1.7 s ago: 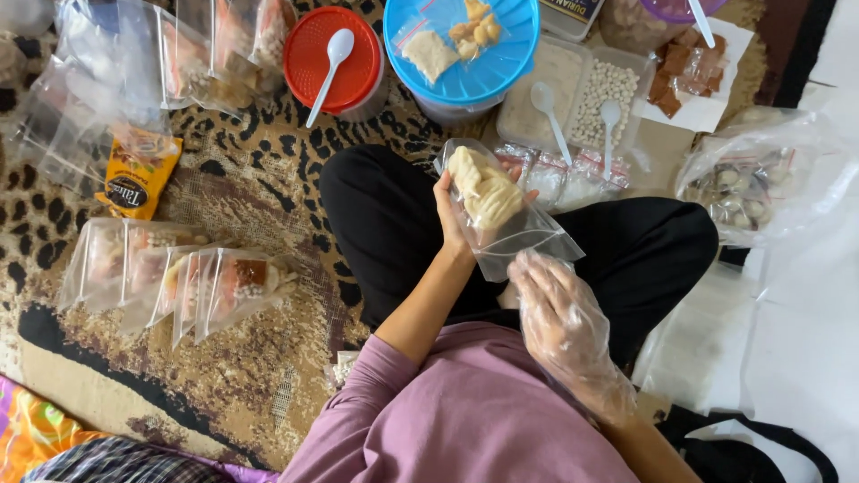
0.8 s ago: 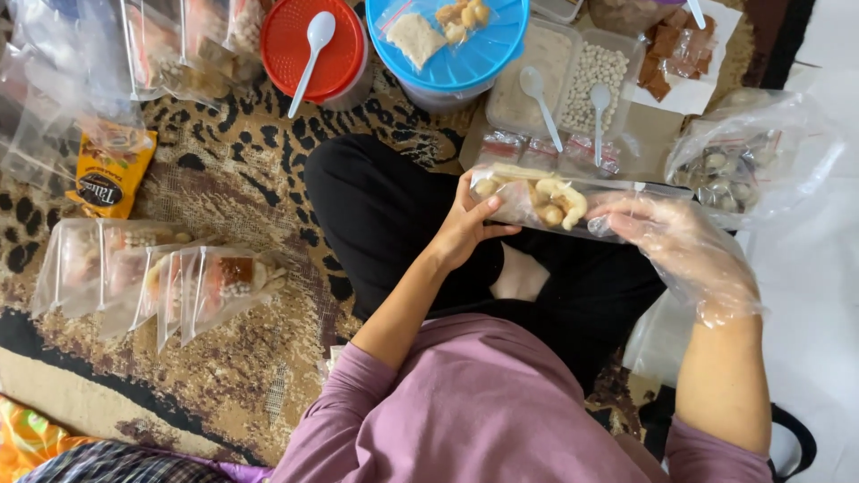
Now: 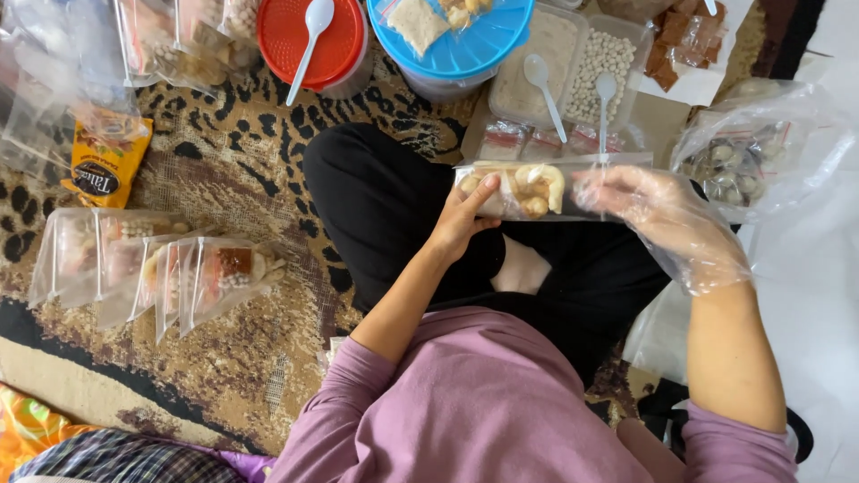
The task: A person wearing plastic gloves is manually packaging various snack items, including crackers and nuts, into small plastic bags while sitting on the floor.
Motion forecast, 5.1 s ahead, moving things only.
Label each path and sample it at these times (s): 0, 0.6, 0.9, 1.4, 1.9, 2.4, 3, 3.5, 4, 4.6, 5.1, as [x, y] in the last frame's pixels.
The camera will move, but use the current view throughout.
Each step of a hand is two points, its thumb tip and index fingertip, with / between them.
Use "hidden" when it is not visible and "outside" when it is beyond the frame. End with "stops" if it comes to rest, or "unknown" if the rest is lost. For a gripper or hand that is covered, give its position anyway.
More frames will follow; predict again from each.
clear zip pouch of snacks: [540, 190] [536, 189] [537, 196] [537, 207] [522, 200] [500, 201] [479, 188] [476, 178] [478, 179] [489, 188] [492, 185]
small sachet of golden fried puffs: [460, 8] [460, 8] [460, 8] [460, 8] [460, 8] [460, 8] [460, 8] outside [602, 150] [540, 260] [568, 254]
left hand: [497, 177]/[500, 174] [506, 191]/[503, 176] [507, 194]/[502, 184] [510, 197]/[505, 191] [476, 175]/[470, 144] [441, 163]/[496, 150] [410, 148]/[483, 128] [406, 138]/[471, 114] [408, 140]/[472, 118] [436, 133]/[476, 132] [442, 131]/[481, 128]
right hand: [589, 198]/[576, 190] [591, 201]/[556, 184] [573, 226]/[536, 180] [568, 256]/[524, 197] [548, 252]/[505, 204] [504, 270]/[479, 236] [564, 199]/[537, 173] outside [607, 131]/[623, 124] [558, 262]/[583, 254] [589, 256]/[608, 253]

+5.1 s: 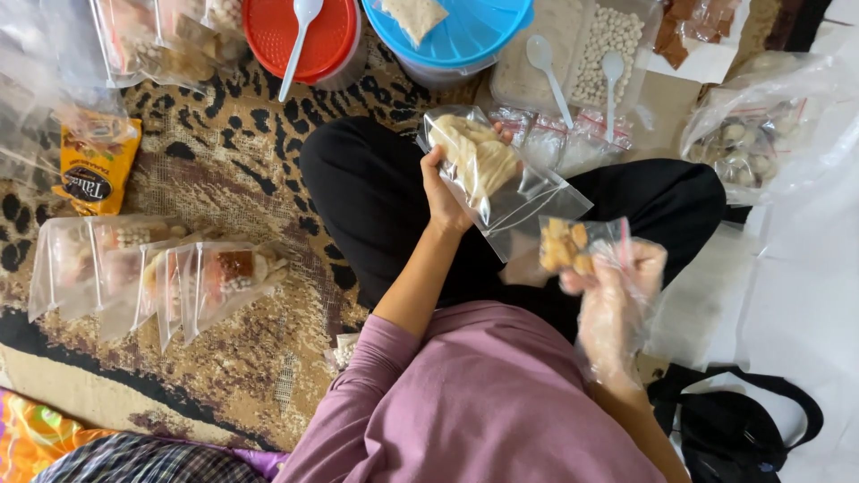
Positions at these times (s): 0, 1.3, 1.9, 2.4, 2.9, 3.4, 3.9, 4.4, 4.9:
clear zip pouch of snacks: [497, 180] [577, 181] [559, 257] [573, 247] [550, 262] [554, 254] [551, 248] [541, 235] [539, 238]
small sachet of golden fried puffs: [577, 247] [619, 145] [570, 231] [574, 216] [547, 238] [550, 223] [541, 223] [531, 214] [527, 218]
left hand: [443, 125]/[484, 120] [525, 222]/[532, 164] [539, 303]/[567, 254] [552, 290]/[580, 232] [540, 289]/[564, 234] [549, 279]/[569, 241] [545, 278]/[570, 226] [538, 269]/[559, 214] [536, 271]/[552, 231]
right hand: [600, 252]/[621, 248] [657, 150]/[647, 175] [590, 268]/[549, 261] [585, 240]/[557, 230] [562, 267]/[541, 255] [557, 245]/[542, 238] [589, 201]/[580, 195] [590, 172]/[574, 168] [570, 210]/[559, 205]

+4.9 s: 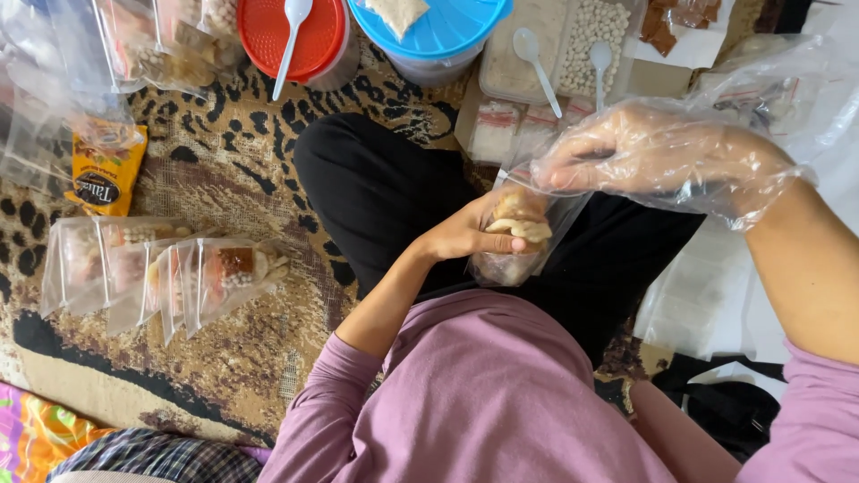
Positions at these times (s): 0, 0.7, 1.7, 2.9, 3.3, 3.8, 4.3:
clear zip pouch of snacks: [526, 215] [524, 214] [530, 212] [531, 213] [517, 195] [479, 147] [473, 142]
small sachet of golden fried puffs: [519, 203] [520, 202] [523, 193] [528, 194] [516, 177] hidden hidden
small sachet of beige powder: [396, 12] [396, 12] [396, 12] [396, 12] [396, 12] [396, 12] outside
left hand: [525, 249]/[541, 210] [527, 247]/[543, 208] [526, 238]/[546, 199] [529, 231]/[550, 194] [516, 217]/[539, 181] [475, 161]/[493, 142] [469, 149]/[492, 129]
right hand: [552, 183]/[544, 181] [531, 172]/[533, 173] [549, 153]/[543, 152] [542, 167]/[558, 182] [531, 158]/[524, 156] outside outside

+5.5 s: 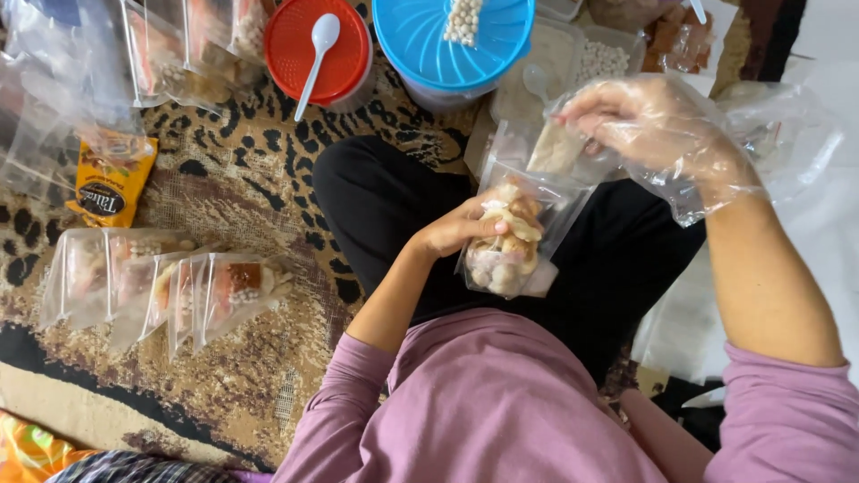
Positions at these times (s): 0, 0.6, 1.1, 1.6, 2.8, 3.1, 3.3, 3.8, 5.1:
clear zip pouch of snacks: [521, 215] [520, 217] [515, 225] [505, 231] [504, 239] [497, 226] [496, 209] [501, 223] [506, 216]
small sachet of beige powder: [558, 145] [562, 205] [550, 229] [539, 247] [528, 267] [521, 252] [529, 230] [522, 247] [526, 242]
left hand: [505, 225]/[538, 199] [498, 180]/[531, 168] [492, 185]/[526, 176] [495, 189]/[532, 193] [499, 195]/[538, 198] [486, 184]/[513, 194] [481, 168]/[514, 162] [492, 175]/[523, 178] [487, 167]/[516, 170]
right hand: [579, 126]/[564, 121] [564, 185]/[554, 197] [571, 221]/[549, 220] [555, 249]/[576, 245] [556, 257]/[521, 262] [542, 249]/[527, 252] [545, 220]/[550, 228] [535, 244]/[535, 241] [551, 231]/[532, 236]

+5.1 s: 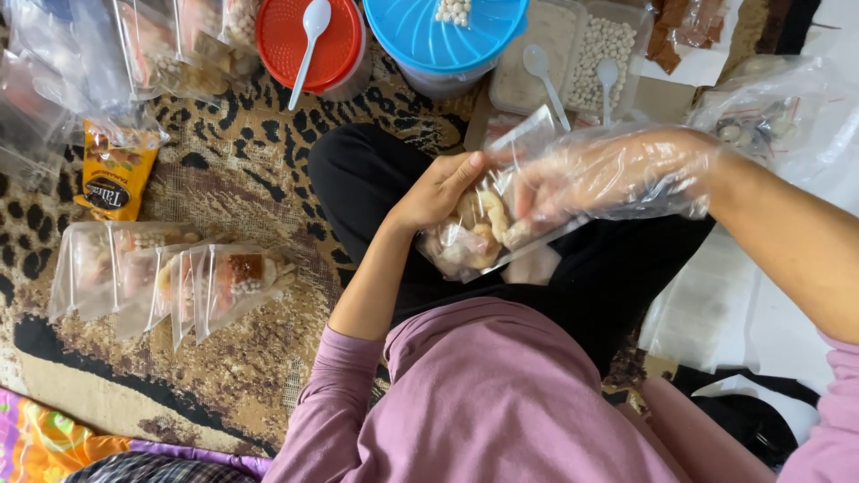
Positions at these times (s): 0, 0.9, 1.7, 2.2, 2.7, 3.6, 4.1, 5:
clear zip pouch of snacks: [502, 204] [502, 203] [499, 173] [495, 152] [502, 158] [549, 189] [550, 198] [536, 202]
small sachet of beige powder: [523, 231] [526, 229] [516, 183] [511, 155] [517, 165] [570, 204] [571, 215] hidden
small sachet of white balls: [454, 11] [454, 11] [454, 11] [450, 2] [526, 50] [620, 133] [599, 151] [550, 198]
left hand: [482, 153]/[513, 156] [498, 224]/[517, 185] [490, 190]/[503, 156] [480, 163]/[494, 133] [487, 160]/[502, 132] [517, 162]/[545, 143] [520, 168]/[551, 153] [514, 168]/[540, 159]
right hand: [546, 218]/[528, 225] [540, 214]/[537, 215] [534, 38]/[539, 45] outside [537, 42]/[540, 17] [628, 128]/[623, 116] [624, 137]/[594, 128] [581, 204]/[553, 168]

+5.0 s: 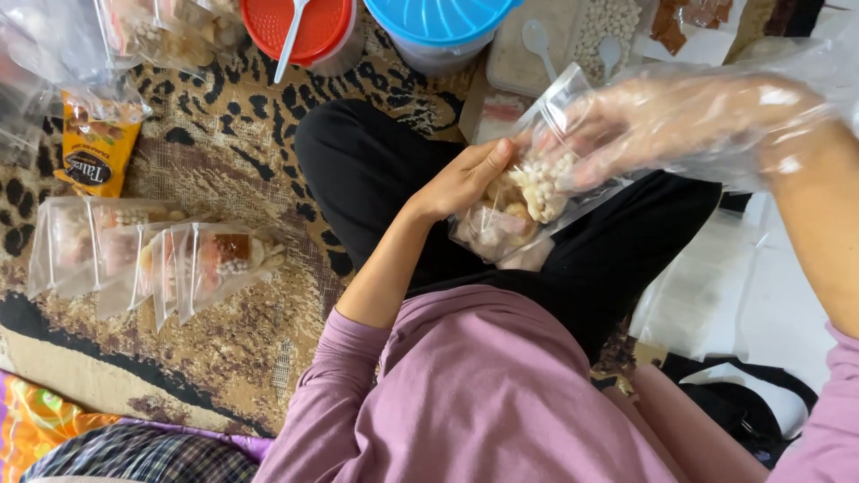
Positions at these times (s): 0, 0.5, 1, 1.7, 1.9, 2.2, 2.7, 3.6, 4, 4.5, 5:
clear zip pouch of snacks: [530, 181] [530, 191] [537, 172] [537, 186] [541, 188] [540, 190] [538, 185] [544, 132] [559, 115] [557, 119] [553, 130]
small sachet of white balls: [545, 177] [543, 202] [553, 179] [552, 174] [559, 178] [556, 185] [550, 170] [550, 120] [563, 105] [561, 109] [559, 117]
left hand: [508, 145]/[536, 136] [517, 158]/[547, 146] [499, 137]/[539, 132] [542, 198]/[545, 169] [549, 203]/[551, 174] [552, 215]/[553, 173] [548, 196]/[544, 159] [555, 139]/[543, 117] [567, 118]/[555, 107] [567, 120]/[558, 105] [565, 131]/[557, 111]
right hand: [576, 183]/[549, 145] [569, 190]/[550, 209] [573, 135]/[572, 134] [580, 107]/[577, 113] [573, 129]/[577, 134] [571, 146]/[580, 149] [596, 101]/[598, 61] [694, 29]/[693, 23] [688, 24]/[701, 5] [686, 19]/[703, 0] outside

